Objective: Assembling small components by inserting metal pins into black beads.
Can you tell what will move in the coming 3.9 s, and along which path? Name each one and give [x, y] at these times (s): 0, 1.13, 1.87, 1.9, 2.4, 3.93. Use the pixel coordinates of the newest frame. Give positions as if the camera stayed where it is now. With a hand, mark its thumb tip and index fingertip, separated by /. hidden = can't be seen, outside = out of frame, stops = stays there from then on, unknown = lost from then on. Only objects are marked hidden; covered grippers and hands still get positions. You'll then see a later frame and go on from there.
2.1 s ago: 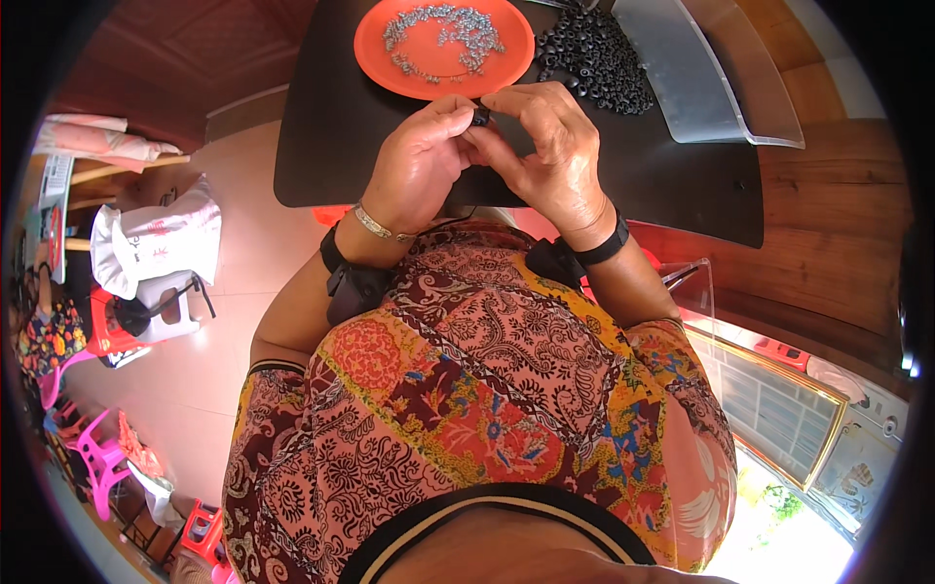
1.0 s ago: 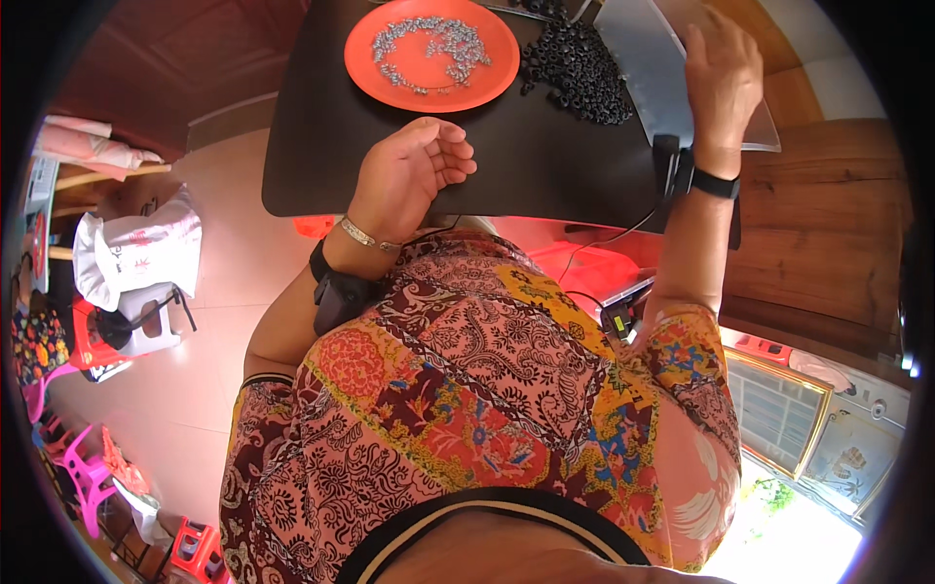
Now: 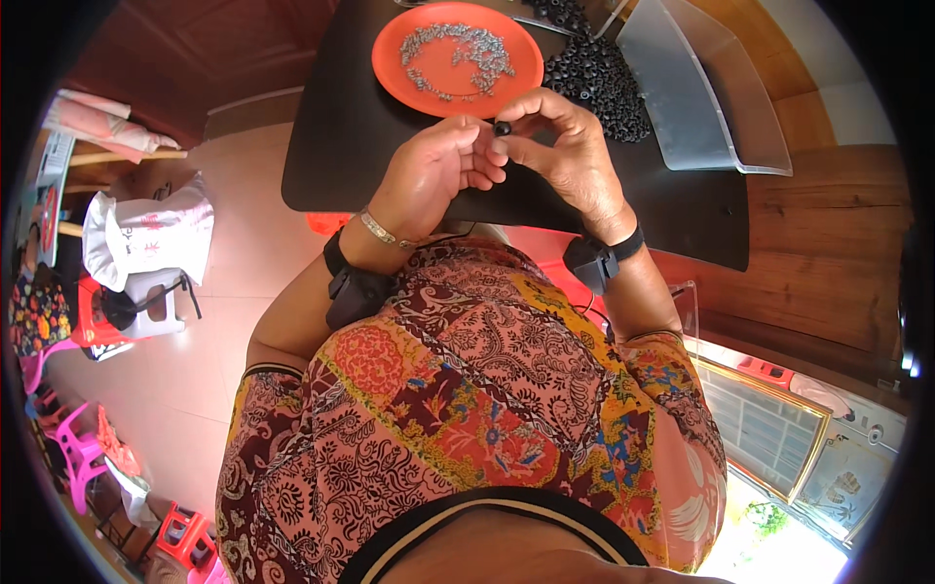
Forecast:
black plastic bead: [501, 128] [476, 139] [436, 135] [435, 134] hidden [452, 137]
left hand: [463, 125]/[493, 137] [456, 129]/[486, 128] [422, 132]/[445, 142] [419, 131]/[443, 141] unknown
right hand: [501, 144]/[504, 118] [478, 156]/[475, 126] [496, 104]/[496, 87] [496, 95]/[496, 79] [440, 91]/[448, 83] [455, 145]/[458, 130]

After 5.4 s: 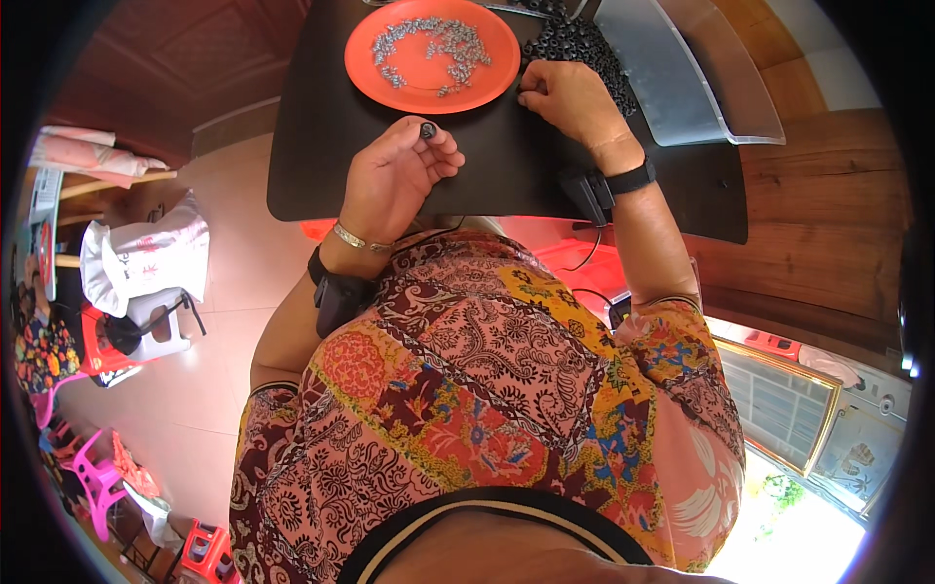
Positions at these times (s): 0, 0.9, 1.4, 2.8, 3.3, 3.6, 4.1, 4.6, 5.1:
right hand: [528, 91]/[534, 87] [475, 120]/[468, 109] [482, 123]/[473, 110] [488, 138]/[475, 128] [475, 151]/[468, 123] [473, 150]/[473, 119] [466, 143]/[473, 116] [466, 140]/[475, 110] [469, 148]/[472, 111]

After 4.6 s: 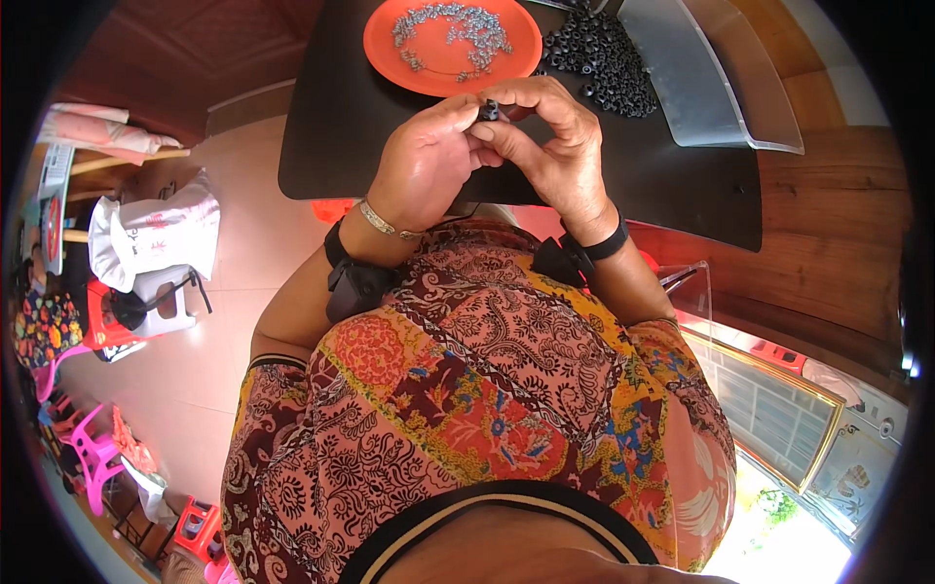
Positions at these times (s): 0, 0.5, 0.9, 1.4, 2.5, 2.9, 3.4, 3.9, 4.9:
left hand: [458, 103]/[501, 98] [468, 106]/[502, 108] [471, 107]/[506, 112] [465, 106]/[492, 114] [447, 105]/[480, 111] [446, 106]/[471, 118] unknown
right hand: [484, 126]/[495, 96] [487, 134]/[492, 97] [508, 115]/[496, 98] [484, 135]/[491, 99] [568, 68]/[579, 44] [689, 23]/[694, 10] [588, 69]/[588, 59] [568, 70]/[566, 59] [479, 116]/[474, 88]

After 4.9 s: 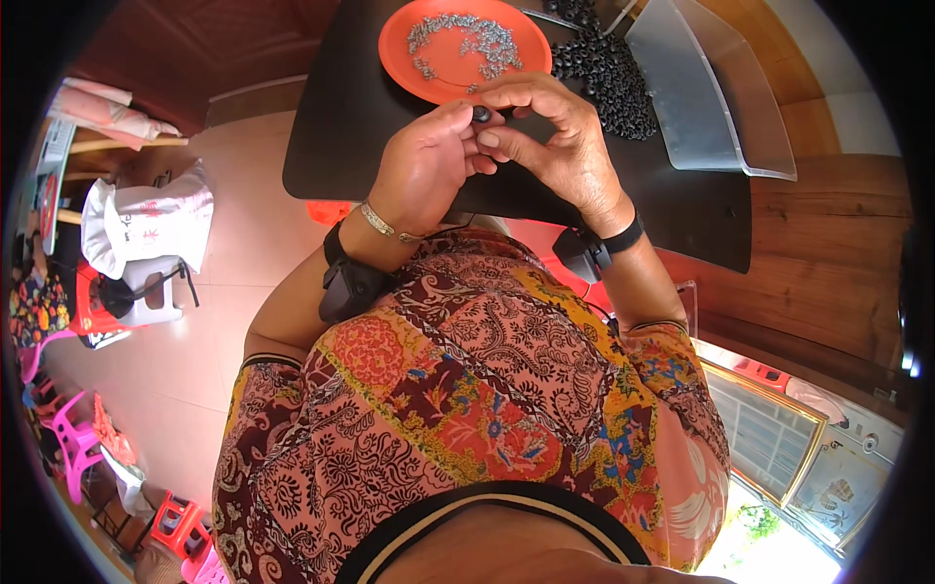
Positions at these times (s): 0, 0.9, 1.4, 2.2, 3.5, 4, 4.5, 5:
black plastic bead: [481, 114] [471, 119] [440, 89] [425, 102] [435, 109] [447, 112] [461, 115] [468, 115]
small black cap: hidden hidden [472, 88] [489, 71] stops
small metal pin: hidden hidden hidden hidden hidden hidden [491, 83] [481, 98]
left hand: [454, 106]/[490, 112] [458, 108]/[472, 118] [431, 82]/[449, 94] [410, 95]/[432, 107] [419, 101]/[443, 114] [433, 106]/[456, 121] [448, 108]/[471, 124] [453, 110]/[485, 122]
right hand: [488, 129]/[487, 101] [496, 122]/[503, 112] [500, 95]/[495, 82] [497, 88]/[491, 80] [516, 116]/[511, 105] [514, 118]/[512, 109] [504, 92]/[492, 80] [475, 117]/[467, 112]

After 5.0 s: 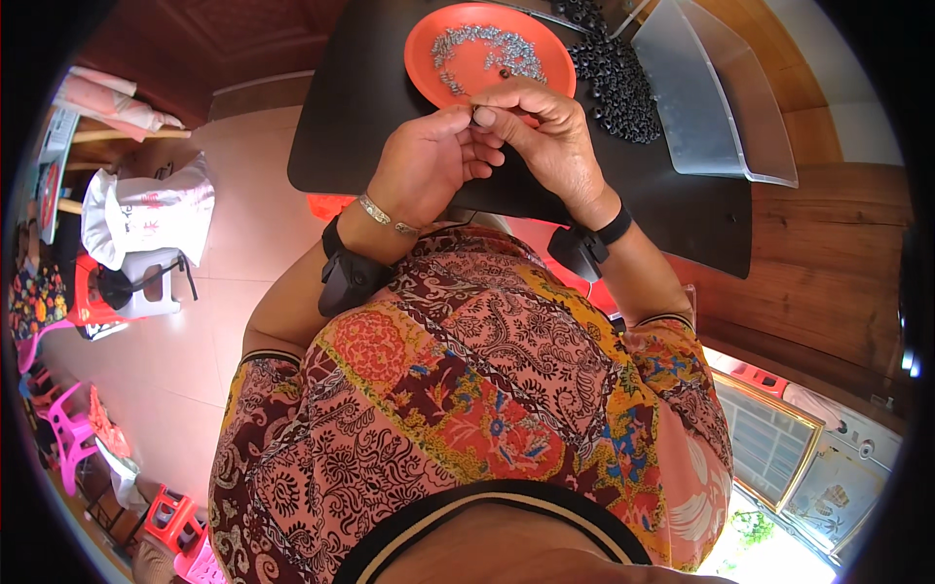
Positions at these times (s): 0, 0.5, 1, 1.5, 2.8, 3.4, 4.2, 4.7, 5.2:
small black cap: [504, 73] [504, 73] [504, 73] [504, 73] [509, 72] [513, 87] [517, 92] [523, 88] [509, 100]
small metal pin: [487, 97] [475, 114] [470, 120] [464, 126] [484, 109] [487, 107] [482, 104] [483, 103] hidden
left hand: [459, 108]/[490, 121] [462, 111]/[493, 118] [466, 121]/[488, 130] [449, 114]/[468, 132] [468, 98]/[491, 119] [471, 96]/[498, 117] [465, 92]/[493, 115] stops
right hand: [481, 116]/[473, 110] [490, 116]/[472, 105] [492, 137]/[480, 127] [530, 56]/[532, 50] [514, 69]/[498, 61] [513, 86]/[494, 79] [510, 91]/[488, 82] [505, 95]/[496, 84] [497, 99]/[496, 91]

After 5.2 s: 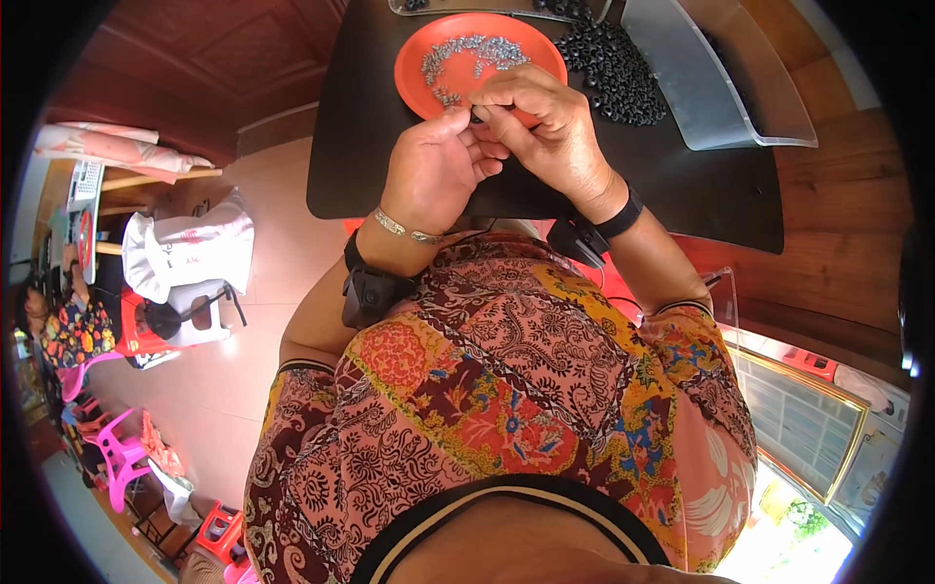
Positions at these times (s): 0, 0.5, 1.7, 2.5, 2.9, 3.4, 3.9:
black plastic bead: [476, 115] [478, 111] [482, 113] [454, 122] hidden hidden hidden
left hand: [457, 107]/[488, 115] [457, 102]/[483, 107] [459, 105]/[494, 105] [436, 113]/[466, 107] [444, 113]/[480, 116] [440, 115]/[470, 123] [441, 111]/[471, 123]
right hand: [485, 107]/[481, 100] [485, 119]/[479, 97] [483, 133]/[477, 98] [459, 133]/[454, 112] [573, 54]/[581, 31] [617, 44]/[619, 32] [590, 73]/[598, 65]

